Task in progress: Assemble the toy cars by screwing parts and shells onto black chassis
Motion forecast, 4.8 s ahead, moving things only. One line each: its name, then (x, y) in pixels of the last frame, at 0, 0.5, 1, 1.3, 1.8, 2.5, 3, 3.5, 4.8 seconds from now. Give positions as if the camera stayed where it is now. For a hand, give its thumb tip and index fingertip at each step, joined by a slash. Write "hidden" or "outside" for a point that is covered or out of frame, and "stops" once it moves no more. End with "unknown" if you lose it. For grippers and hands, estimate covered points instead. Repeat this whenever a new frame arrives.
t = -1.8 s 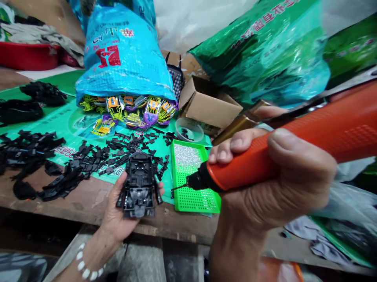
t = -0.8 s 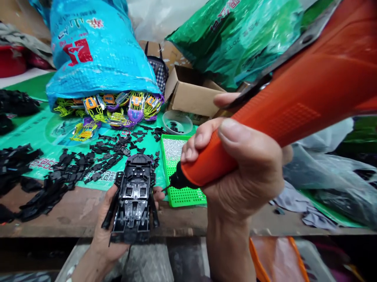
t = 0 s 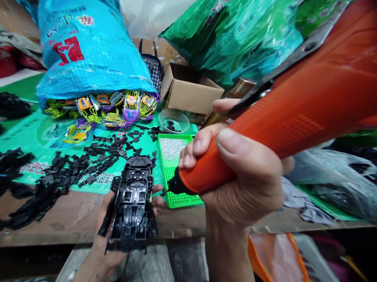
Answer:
orange electric screwdriver: (283, 114) hidden (275, 121) (276, 123) (288, 127) (314, 126) (324, 125) (296, 129) (177, 183)
toy car with black chassis and purple-yellow shell: (131, 204) (137, 207) (136, 207) (141, 204) (145, 203) (155, 202) (137, 211) (142, 205) (142, 194)
left hand: (117, 191)/(141, 184) (124, 192)/(147, 188) (127, 191)/(149, 186) (132, 189)/(154, 187) (136, 188)/(159, 187) (148, 186)/(166, 184) (131, 196)/(144, 194) (133, 193)/(148, 188) (127, 181)/(144, 174)
right hand: (218, 134)/(247, 86) (220, 129)/(223, 110) (207, 142)/(217, 119) (213, 139)/(231, 117) (227, 140)/(249, 96) (243, 132)/(254, 112) (231, 148)/(240, 138) (220, 151)/(229, 143) (190, 167)/(174, 158)

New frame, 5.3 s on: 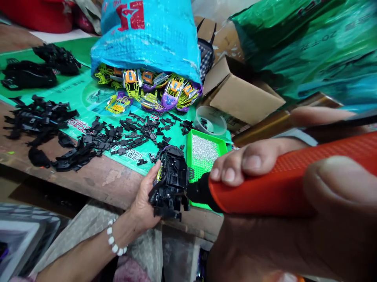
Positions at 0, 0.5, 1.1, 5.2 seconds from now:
orange electric screwdriver: hidden hidden (254, 183) outside
left hand: (161, 164)/(176, 163) (163, 163)/(178, 165) (166, 164)/(180, 164) (164, 169)/(164, 162)

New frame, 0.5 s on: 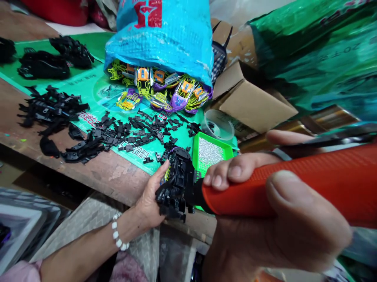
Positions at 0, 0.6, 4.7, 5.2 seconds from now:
left hand: (170, 163)/(185, 166) (172, 164)/(186, 165) (170, 169)/(171, 161) unknown

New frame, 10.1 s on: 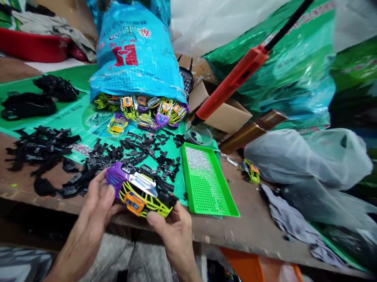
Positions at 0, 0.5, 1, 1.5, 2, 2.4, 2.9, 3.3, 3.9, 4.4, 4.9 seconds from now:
toy car with black chassis and purple-yellow shell: (140, 192) (144, 193) (138, 195) (138, 192) (136, 194) (141, 184) (144, 183) (140, 185) (141, 189) (135, 194) (138, 194)
small black plastic car part: hidden hidden hidden hidden hidden hidden hidden hidden (84, 129) (176, 194) (166, 196)
left hand: (111, 183)/(113, 171) (145, 197)/(158, 187) (148, 201)/(154, 194) (151, 194)/(155, 187) (150, 195)/(152, 189) (156, 191)/(158, 185) (163, 187)/(154, 182) (149, 197)/(150, 193) (146, 203)/(151, 192) (136, 201)/(149, 188) (136, 201)/(149, 188)
right hand: (149, 211)/(150, 193) (177, 191)/(176, 187) (173, 173)/(171, 176) (149, 152)/(154, 152) (154, 148)/(155, 151) (78, 152)/(77, 156) (80, 141)/(77, 138) (77, 156)/(85, 153) (96, 134)/(99, 136) (180, 187)/(177, 181) (164, 187)/(168, 181)

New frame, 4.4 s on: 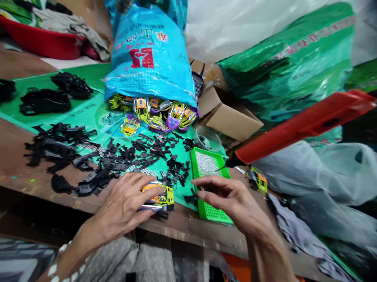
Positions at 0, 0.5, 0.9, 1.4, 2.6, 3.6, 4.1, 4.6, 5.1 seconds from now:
orange electric screwdriver: (300, 128) (300, 128) (300, 128) (300, 128) hidden outside outside outside hidden
toy car with black chassis and purple-yellow shell: (148, 196) (152, 196) (152, 197) (152, 198) (154, 195) (169, 197) (170, 197) (172, 197) (175, 201)
small black plastic car part: (192, 199) (180, 200) (178, 200) (178, 199) (180, 199) (192, 202) (193, 202) (193, 203) (204, 204)
left hand: (149, 203)/(163, 190) (149, 203)/(163, 191) (150, 204)/(164, 193) (150, 201)/(165, 192) (151, 199)/(175, 198) (160, 205)/(193, 207) unknown
right hand: (197, 192)/(192, 186) (179, 191)/(181, 185) (174, 191)/(174, 182) (172, 192)/(174, 183) unknown

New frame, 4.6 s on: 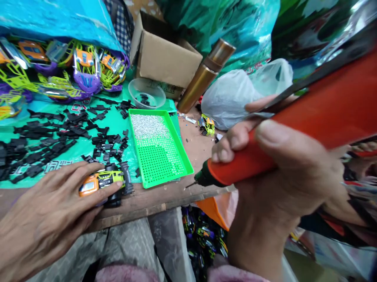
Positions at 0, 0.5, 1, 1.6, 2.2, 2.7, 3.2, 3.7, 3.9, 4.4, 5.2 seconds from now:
orange electric screwdriver: hidden hidden hidden hidden hidden hidden hidden hidden hidden (238, 67) (222, 67)
toy car with black chassis and purple-yellow shell: (88, 186) (79, 193) (81, 191) (81, 191) (84, 191) (82, 188) (83, 188) (81, 189) (78, 188) (87, 188) (88, 187)
left hand: (95, 199)/(119, 185) (113, 198)/(118, 188) (107, 191)/(113, 192) (108, 193)/(113, 184) (111, 192)/(115, 184) (110, 188)/(115, 185) (107, 189)/(113, 188) (105, 189)/(112, 189) (98, 186)/(108, 191) (105, 191)/(112, 189) (102, 194)/(106, 189)

